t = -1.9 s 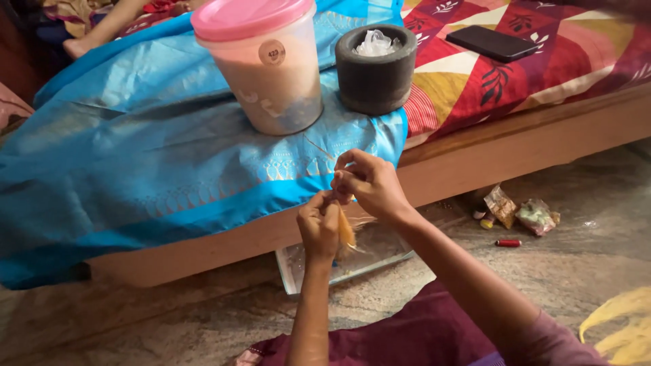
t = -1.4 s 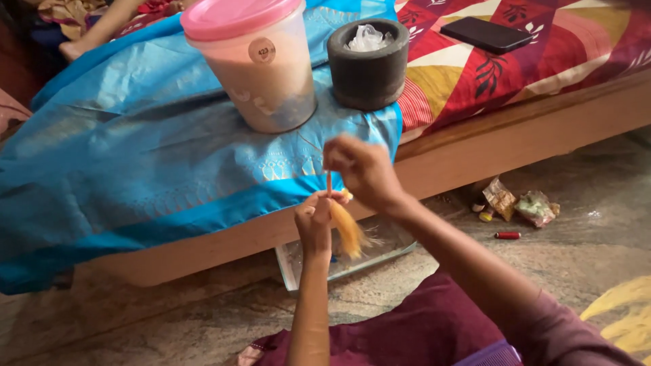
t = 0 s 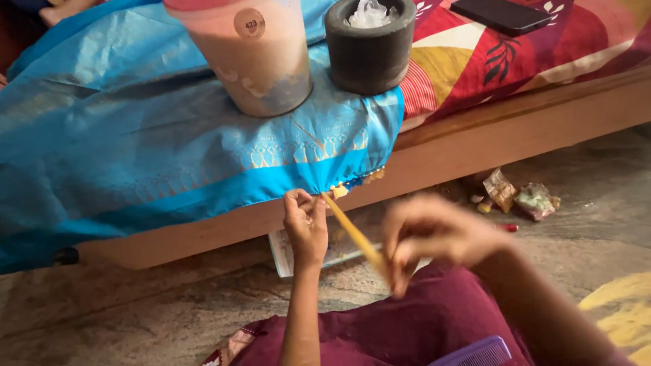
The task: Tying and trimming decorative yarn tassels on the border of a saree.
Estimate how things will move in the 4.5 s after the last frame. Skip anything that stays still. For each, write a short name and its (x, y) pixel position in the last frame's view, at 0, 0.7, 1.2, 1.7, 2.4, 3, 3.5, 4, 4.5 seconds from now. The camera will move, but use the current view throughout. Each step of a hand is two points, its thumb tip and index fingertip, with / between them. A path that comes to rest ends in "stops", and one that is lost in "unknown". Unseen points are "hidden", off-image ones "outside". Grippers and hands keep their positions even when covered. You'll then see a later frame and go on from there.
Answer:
yellow yarn tassel: (356, 235) (328, 212) (330, 198) (330, 198) (355, 219) (340, 209) (331, 200) (336, 231) (334, 210)
left hand: (321, 198)/(311, 197) (322, 195)/(313, 205) (322, 204)/(311, 188) (325, 188)/(329, 194) (322, 186)/(334, 182) (323, 191)/(325, 191) (329, 191)/(335, 190) (324, 191)/(327, 185) (324, 185)/(331, 189)
right hand: (400, 255)/(395, 252) (338, 231)/(338, 247) (327, 188)/(324, 197) (330, 201)/(327, 203) (362, 198)/(343, 207) (348, 218)/(340, 229) (330, 230)/(324, 222) (328, 193)/(329, 202) (349, 239)/(344, 222)

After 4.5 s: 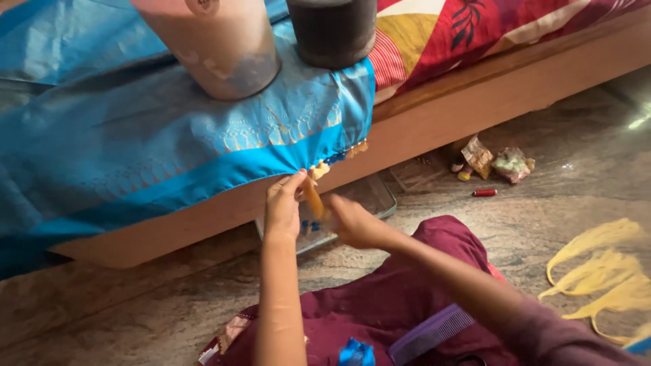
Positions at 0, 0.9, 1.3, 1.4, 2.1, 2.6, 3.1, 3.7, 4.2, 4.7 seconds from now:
yellow yarn tassel: (313, 198) (311, 215) (315, 204) (315, 200) (321, 204) (313, 209) (316, 211) (319, 214) (317, 215) (316, 209)
purple comb: (431, 333) (360, 176) (362, 177) (368, 185) (376, 192) (374, 190) (409, 302) (392, 316) stops
left hand: (301, 173)/(308, 177) (298, 175)/(306, 174) (297, 174)/(303, 174) (296, 172)/(302, 172) (304, 175)/(310, 176) (303, 176)/(311, 178) (303, 181)/(314, 183) (308, 192)/(309, 185) (304, 182)/(313, 181) (304, 183)/(310, 181)
right hand: (332, 225)/(325, 209) (353, 192)/(335, 182) (357, 190)/(341, 179) (366, 192)/(353, 178) (352, 189)/(342, 186) (349, 183)/(337, 183) (398, 269)/(387, 277) (306, 186)/(300, 195) stops

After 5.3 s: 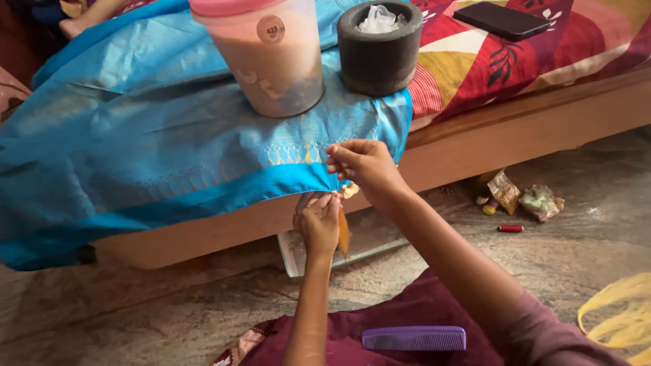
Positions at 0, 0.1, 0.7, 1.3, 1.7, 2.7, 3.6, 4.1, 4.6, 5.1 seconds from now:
thin gold thread strands: (321, 137) (323, 134) (321, 133) (331, 127) (335, 128) (343, 132) (328, 130) (324, 137) stops
right hand: (334, 149)/(329, 154) (339, 150)/(332, 154) (336, 147)/(329, 152) (351, 143)/(352, 146) (361, 142)/(362, 142) (363, 141)/(366, 137) (352, 146)/(351, 139) (353, 147)/(346, 145) (351, 160)/(347, 155) (349, 167)/(359, 151)

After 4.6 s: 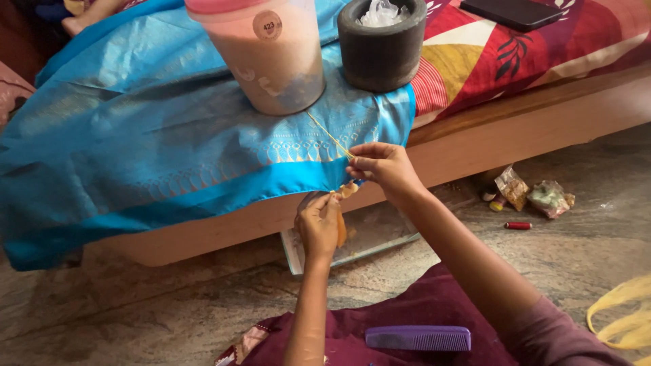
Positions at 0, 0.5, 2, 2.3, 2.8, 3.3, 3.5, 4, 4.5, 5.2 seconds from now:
right hand: (355, 158)/(351, 153) (353, 165)/(363, 148) (348, 144)/(342, 143) (348, 152)/(340, 149) (349, 157)/(348, 160) (355, 180)/(355, 185) (362, 167)/(352, 170) (379, 150)/(371, 152) (367, 150)/(357, 158) (364, 152)/(354, 155)

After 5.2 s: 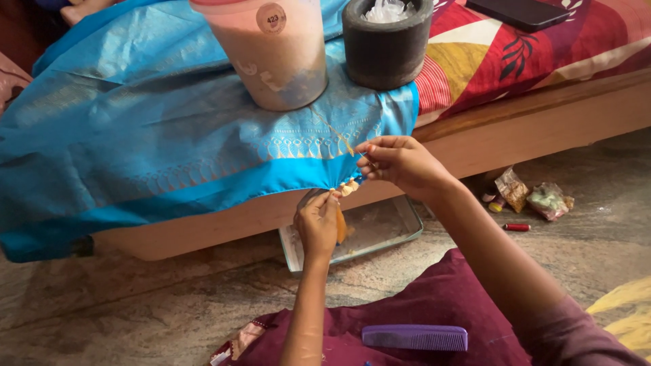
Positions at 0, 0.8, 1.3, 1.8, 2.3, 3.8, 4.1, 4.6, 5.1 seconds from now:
yellow yarn tassel: (341, 223) (341, 222) (341, 223) (340, 223) (341, 223) (328, 216) stops
left hand: (334, 194)/(335, 193) (334, 194)/(336, 193) (333, 194)/(334, 193) (332, 194)/(332, 193) (333, 193)/(334, 193) (319, 188)/(319, 186) stops
right hand: (369, 150)/(359, 153) (381, 160)/(372, 160) (391, 154)/(379, 160) (382, 157)/(375, 156) (373, 162)/(367, 159) (332, 323)/(341, 320) unknown

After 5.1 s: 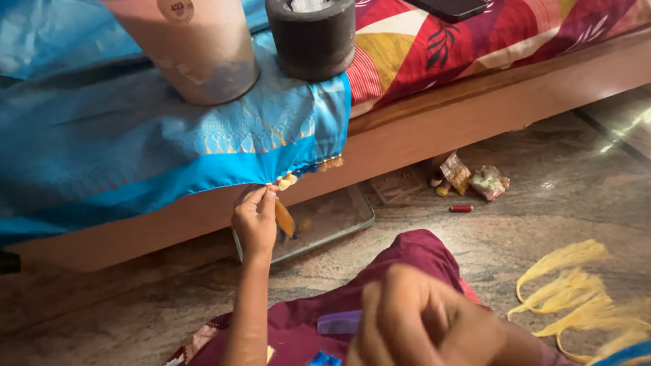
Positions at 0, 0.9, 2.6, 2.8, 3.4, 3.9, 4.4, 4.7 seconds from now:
yellow yarn tassel: (284, 217) (285, 219) (289, 218) (290, 218) (299, 222) (289, 197) stops
left hand: (271, 189)/(273, 187) (272, 191)/(274, 190) (277, 190)/(279, 188) (280, 189)/(281, 187) (288, 194)/(297, 197) (289, 196)/(290, 196) stops
right hand: (456, 364)/outside (464, 350)/(454, 353) unknown

